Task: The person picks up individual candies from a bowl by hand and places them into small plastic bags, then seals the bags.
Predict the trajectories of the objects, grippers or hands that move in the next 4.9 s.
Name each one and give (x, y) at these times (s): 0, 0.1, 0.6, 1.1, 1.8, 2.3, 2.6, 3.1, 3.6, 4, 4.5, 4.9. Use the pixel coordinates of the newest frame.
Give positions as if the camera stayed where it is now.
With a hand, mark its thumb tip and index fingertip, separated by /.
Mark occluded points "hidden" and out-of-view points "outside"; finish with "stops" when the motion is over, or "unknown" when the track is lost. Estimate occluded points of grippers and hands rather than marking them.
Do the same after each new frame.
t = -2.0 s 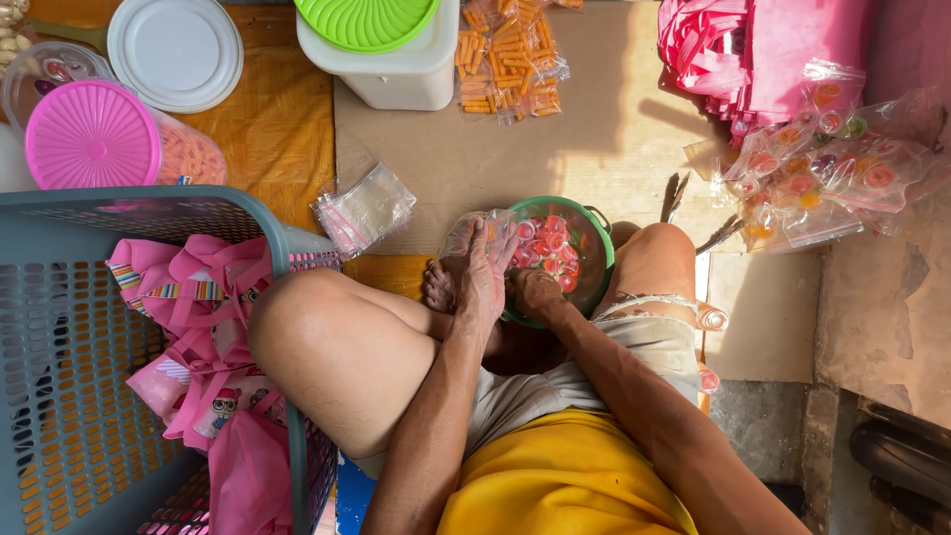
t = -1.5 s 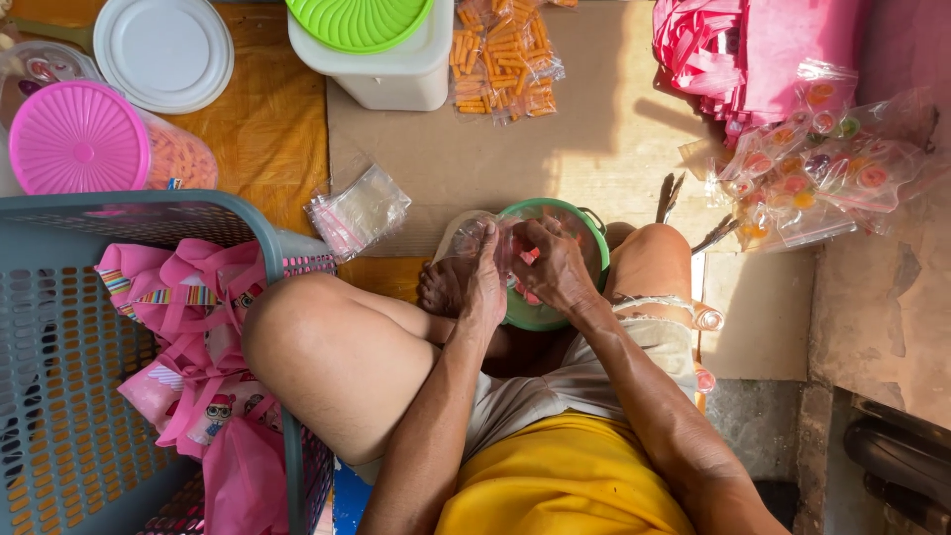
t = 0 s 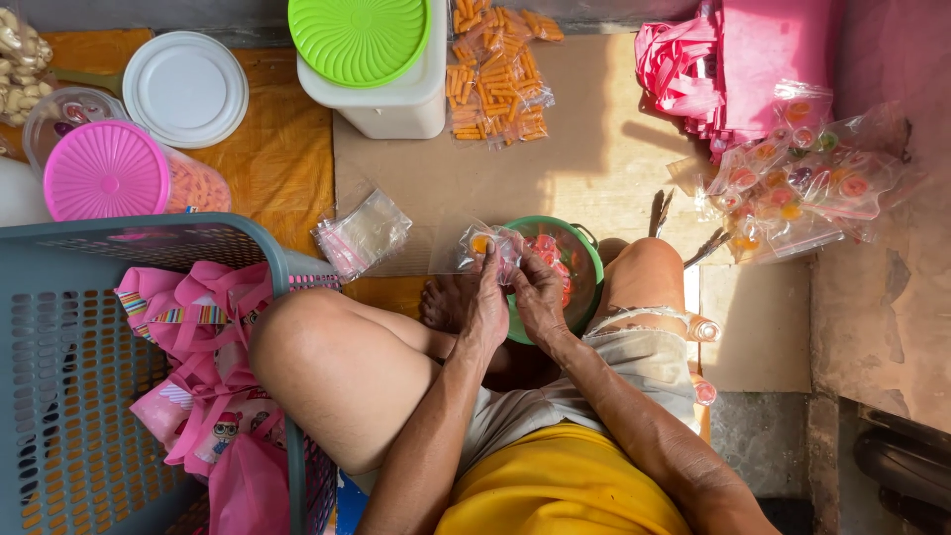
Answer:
clear plastic bag with candies: (487, 253) (491, 252) (489, 251) (479, 260) (483, 255) (559, 277) (557, 283) stops
left hand: (492, 240)/(494, 233) (495, 239)/(495, 232) (489, 235)/(482, 231) (507, 250)/(492, 245) (488, 238)/(492, 231) (493, 274)/(540, 236) (554, 262)/(554, 267) (539, 261)/(535, 275) (544, 267)/(542, 273) (564, 279)/(544, 255) stops
right hand: (504, 263)/(504, 241) (519, 260)/(513, 243) (527, 260)/(514, 260) (516, 272)/(502, 284) (518, 263)/(501, 259) (567, 260)/(593, 228) (580, 263)/(597, 244) (583, 266)/(595, 252) (581, 266)/(596, 253) (565, 275)/(582, 260) stops

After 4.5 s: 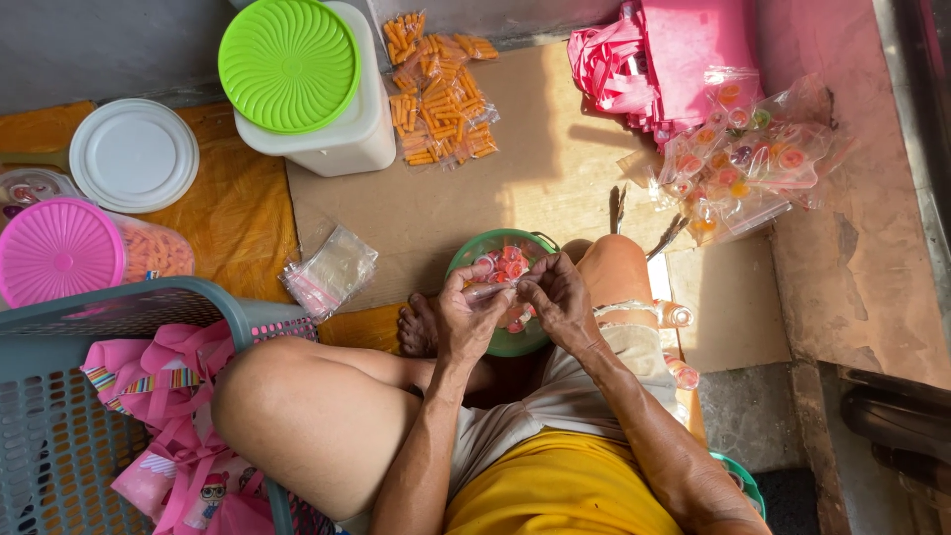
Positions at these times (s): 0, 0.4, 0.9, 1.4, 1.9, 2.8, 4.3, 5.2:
clear plastic bag with candies: (508, 302) (512, 298) (515, 296) (509, 304) (521, 304) (605, 277) hidden hidden
left hand: (518, 291)/(496, 268) (521, 292)/(500, 267) (492, 283)/(475, 274) (510, 290)/(500, 269) (500, 281)/(507, 297) (443, 254)/(464, 240) (332, 264)/(333, 260) (338, 266)/(338, 264)
right hand: (520, 284)/(529, 270) (522, 286)/(535, 270) (544, 279)/(560, 271) (516, 297)/(519, 304) (554, 311)/(557, 326) (616, 277)/(613, 277) (595, 270)/(620, 259) (592, 268)/(620, 258)

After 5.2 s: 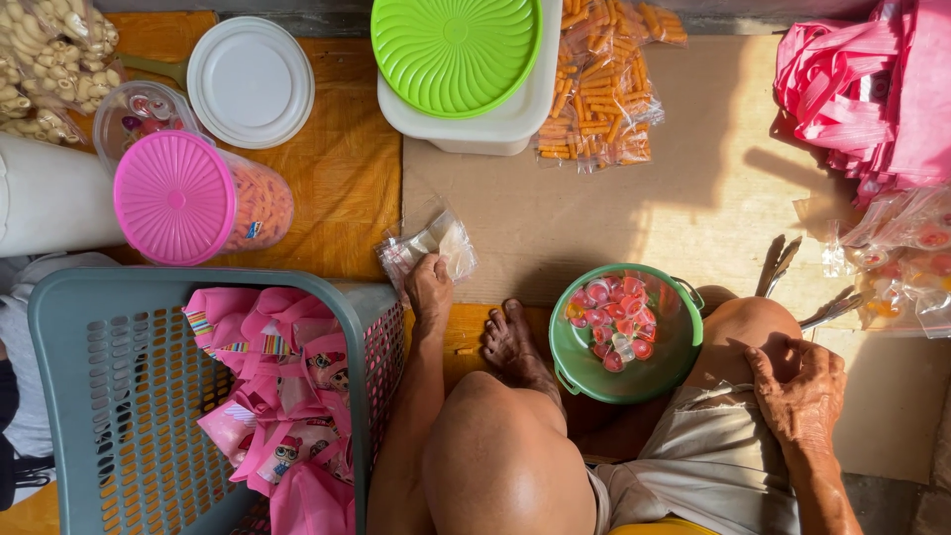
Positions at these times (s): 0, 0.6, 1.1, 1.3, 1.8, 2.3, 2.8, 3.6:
empty clear plastic bag: hidden hidden hidden hidden (428, 237) (422, 238) (492, 241) (650, 399)
left hand: (442, 259)/(442, 255) (448, 261)/(437, 252) (455, 265)/(445, 251) (449, 250)/(449, 250) (454, 238)/(452, 242) (387, 236)/(392, 239) (412, 210)/(429, 215) (684, 444)/(671, 422)
right hand: (752, 352)/(786, 345) (751, 352)/(785, 344) (714, 339)/(749, 315) (565, 288)/(565, 283) (459, 238)/(463, 241) (469, 256)/(458, 254) (551, 243)/(550, 249) (732, 463)/(713, 442)

